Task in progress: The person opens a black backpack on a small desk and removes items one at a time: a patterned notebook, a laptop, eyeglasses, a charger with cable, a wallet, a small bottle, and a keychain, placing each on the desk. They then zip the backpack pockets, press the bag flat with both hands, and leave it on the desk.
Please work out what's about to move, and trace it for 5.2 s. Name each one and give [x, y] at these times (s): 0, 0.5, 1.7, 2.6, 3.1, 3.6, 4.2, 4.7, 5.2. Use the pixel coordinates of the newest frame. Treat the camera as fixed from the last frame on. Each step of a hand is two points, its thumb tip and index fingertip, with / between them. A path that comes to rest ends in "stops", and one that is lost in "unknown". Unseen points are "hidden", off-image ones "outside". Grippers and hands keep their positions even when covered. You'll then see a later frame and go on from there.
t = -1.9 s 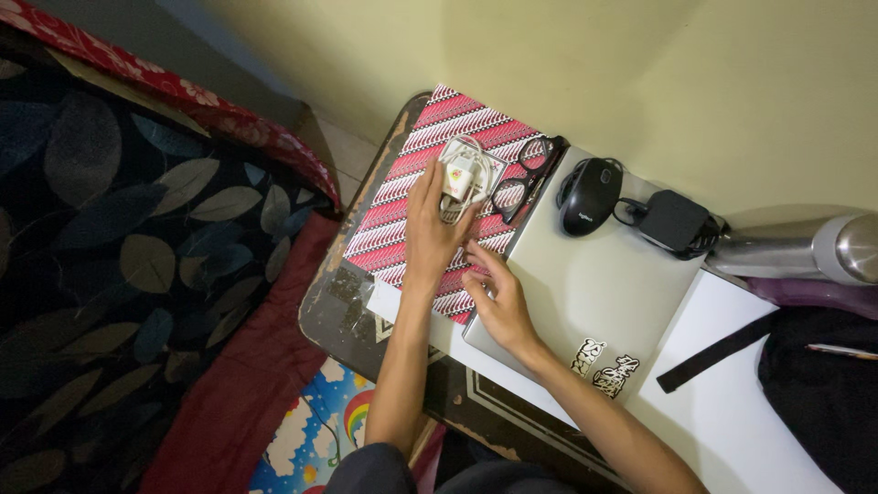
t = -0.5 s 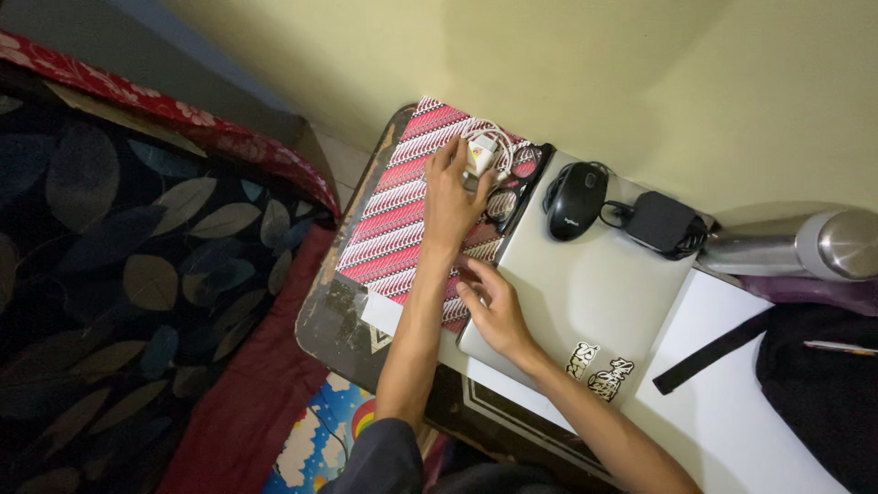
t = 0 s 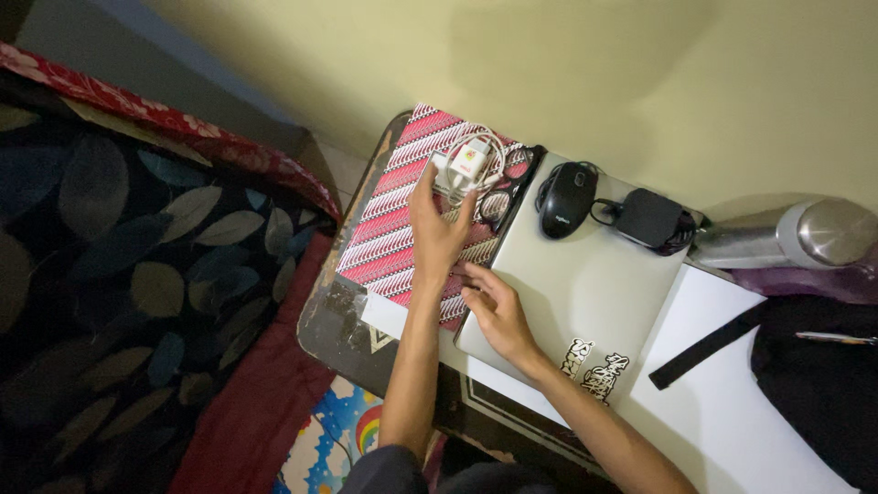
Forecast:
black backpack: [823, 381] [823, 381] [823, 381] outside outside outside outside outside [839, 337]
left hand: [471, 195]/[431, 166] [470, 257]/[447, 234] [760, 430]/[771, 399] outside outside outside outside outside [831, 449]/[832, 425]
right hand: [464, 291]/[465, 264] [498, 313]/[488, 291] [750, 429]/[742, 403] outside outside outside outside outside outside

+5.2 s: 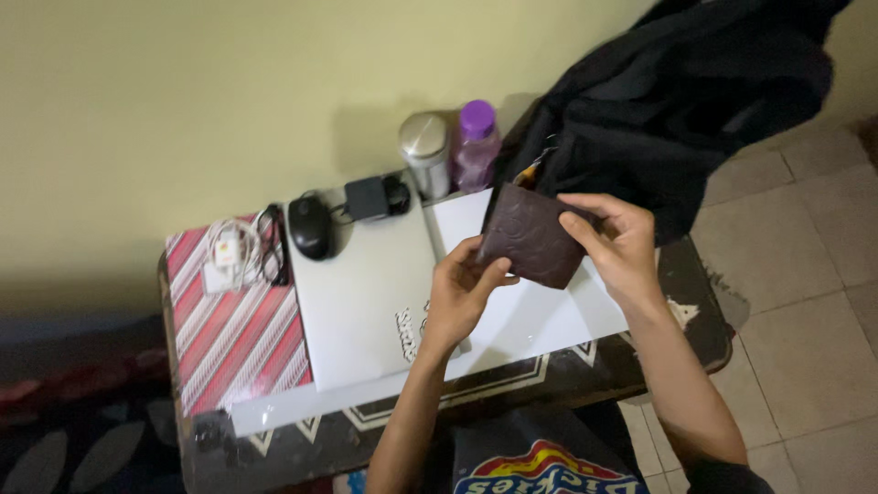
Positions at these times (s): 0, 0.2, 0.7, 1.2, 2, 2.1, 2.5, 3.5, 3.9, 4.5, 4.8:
brown leather wallet: [534, 236] [478, 257] [365, 315] [287, 335] [188, 317] [180, 312] [166, 293] [149, 253] [153, 242] [152, 252] [152, 252]
left hand: [505, 260]/[505, 242] [445, 288]/[446, 270] [322, 366]/[321, 346] [238, 384]/[239, 372] [153, 366]/[132, 359] [142, 360]/[122, 354] [124, 331]/[104, 323] [104, 290]/[72, 281] [108, 277]/[77, 270] [93, 291]/[54, 297] [166, 328]/[147, 324]
right hand: [563, 218]/[562, 199] [506, 238]/[497, 216] [375, 322]/[367, 290] [277, 346]/[275, 318] [184, 341]/[191, 317] [180, 335]/[185, 313] [165, 334]/[161, 315] [142, 320]/[164, 278] [124, 326]/[148, 281] [156, 354]/[156, 321] [199, 367]/[191, 344]

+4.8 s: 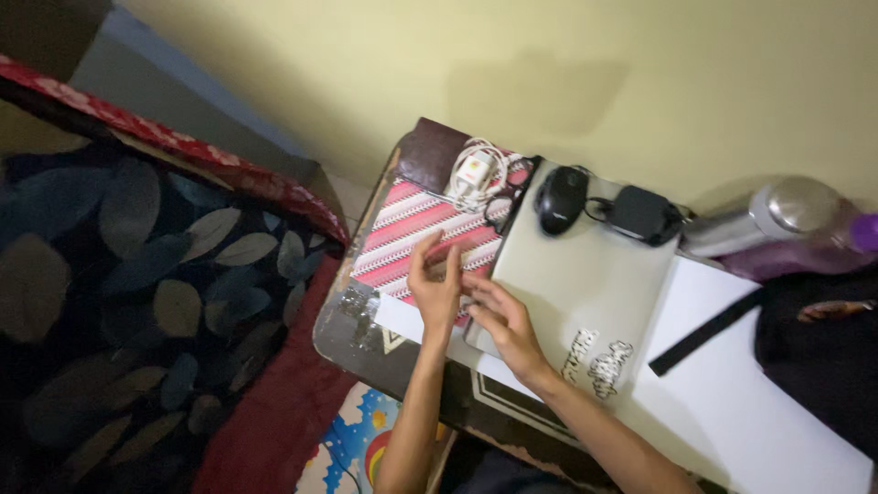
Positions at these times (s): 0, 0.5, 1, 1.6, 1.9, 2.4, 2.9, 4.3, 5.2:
black backpack: [823, 357] [823, 357] [823, 357] [867, 370] [822, 363] [816, 366] [828, 371] [847, 377] [847, 377]
red lip balm tube with white cap: hidden hidden hidden hidden outside outside hidden outside [817, 431]
small metal keys on a ring: hidden hidden hidden hidden outside outside outside outside [781, 393]
left hand: [455, 251]/[441, 234] [615, 342]/[615, 333] [815, 437]/[814, 425] outside outside outside/[864, 468] outside/[860, 475] outside [747, 382]/[759, 391]
right hand: [474, 310]/[466, 280] [630, 374]/[623, 351] outside outside outside outside outside outside [798, 427]/[812, 404]

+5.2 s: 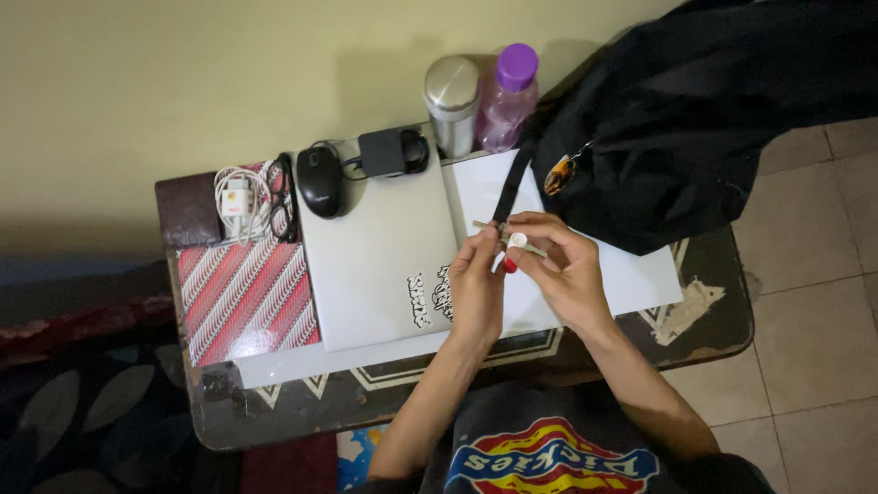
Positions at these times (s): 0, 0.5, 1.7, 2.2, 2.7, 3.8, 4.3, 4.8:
red lip balm tube with white cap: [513, 252] [469, 282] [318, 302] [269, 282] [242, 269] [218, 239] [230, 256] [230, 256]
small metal keys on a ring: [497, 233] [451, 275] [274, 300] [244, 281] [229, 271] [229, 258] [235, 251] [234, 273]
left hand: [486, 237]/[497, 238] [440, 275]/[449, 265] [257, 323]/[257, 315] [219, 302]/[219, 298] [198, 289]/[194, 291] [197, 267]/[184, 267] [194, 268]/[180, 265] [246, 304]/[229, 298]
right hand: [512, 255]/[510, 230] [456, 284]/[446, 268] [295, 311]/[289, 285] [253, 314]/[241, 264] [219, 299]/[205, 270] [202, 251]/[194, 239] [216, 268]/[205, 252] [281, 309]/[273, 296]

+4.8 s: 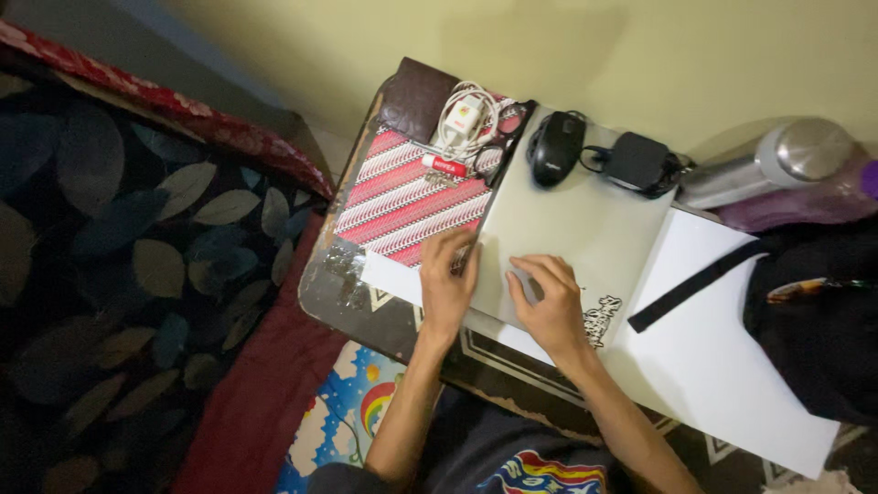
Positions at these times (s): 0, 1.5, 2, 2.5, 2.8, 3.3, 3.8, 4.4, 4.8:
black backpack: [819, 322] [819, 322] [836, 309] [851, 321] [850, 321] [849, 340] [853, 348] [846, 345] [860, 362]
left hand: [476, 248]/[470, 234] [870, 386]/[875, 373] outside outside outside outside outside outside outside
right hand: [510, 275]/[514, 260] outside outside outside outside outside outside outside outside

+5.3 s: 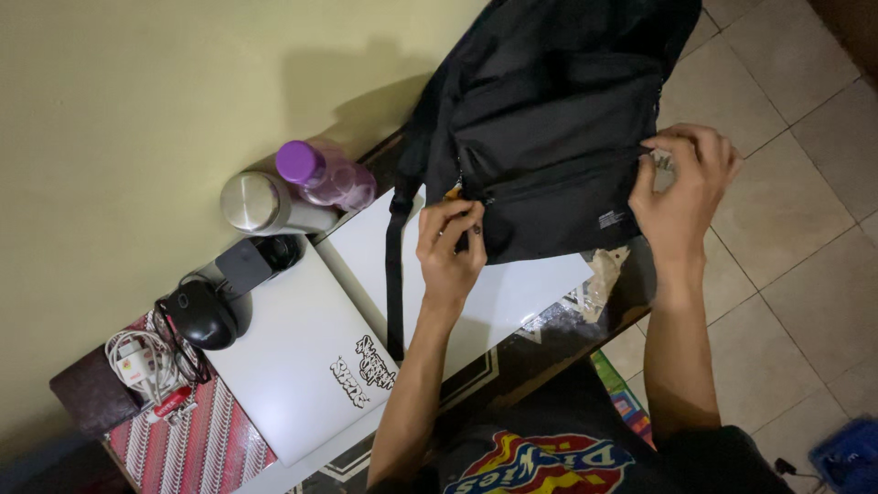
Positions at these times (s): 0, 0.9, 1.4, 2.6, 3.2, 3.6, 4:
black backpack: [556, 130] [529, 134] [530, 191] [549, 194] [480, 151] [478, 158] [465, 148]
left hand: [481, 213]/[479, 212] [473, 231]/[458, 247] [488, 351]/[472, 360] [443, 266]/[456, 264] [396, 269]/[386, 266] [396, 279]/[383, 286] [367, 287]/[393, 289]
right hand: [648, 161]/[647, 153] [561, 192]/[535, 191] [567, 316]/[549, 316] [691, 187]/[686, 190] [619, 175]/[619, 171] [412, 301]/[374, 281] [392, 261]/[386, 229]

